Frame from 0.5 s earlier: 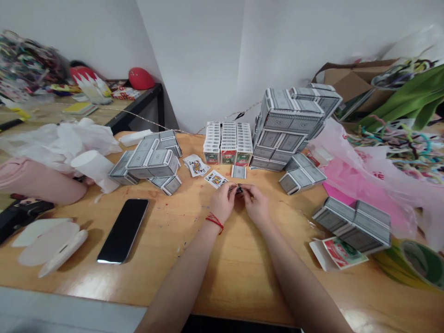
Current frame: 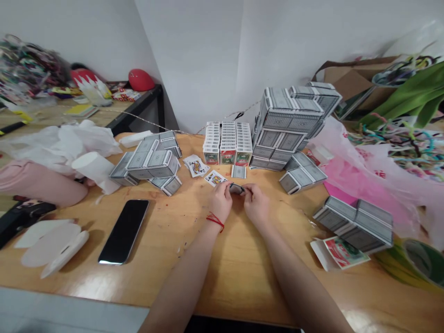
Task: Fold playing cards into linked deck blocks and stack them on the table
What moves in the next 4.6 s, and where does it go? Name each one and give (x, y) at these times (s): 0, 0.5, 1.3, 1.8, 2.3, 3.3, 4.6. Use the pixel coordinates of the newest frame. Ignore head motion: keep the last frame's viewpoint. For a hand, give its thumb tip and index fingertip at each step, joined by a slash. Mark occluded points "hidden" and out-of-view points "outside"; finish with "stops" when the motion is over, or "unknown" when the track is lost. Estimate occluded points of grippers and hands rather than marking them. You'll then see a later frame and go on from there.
left hand: (227, 188)/(233, 183) (235, 188)/(235, 186) (235, 191)/(237, 190) (237, 188)/(235, 191) (233, 188)/(237, 186) (235, 189)/(238, 188) (228, 186)/(232, 184)

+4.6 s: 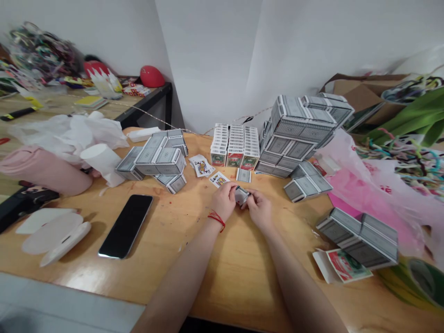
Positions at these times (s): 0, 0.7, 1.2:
left hand: (233, 189)/(237, 187) (239, 192)/(240, 182) (238, 196)/(242, 187)

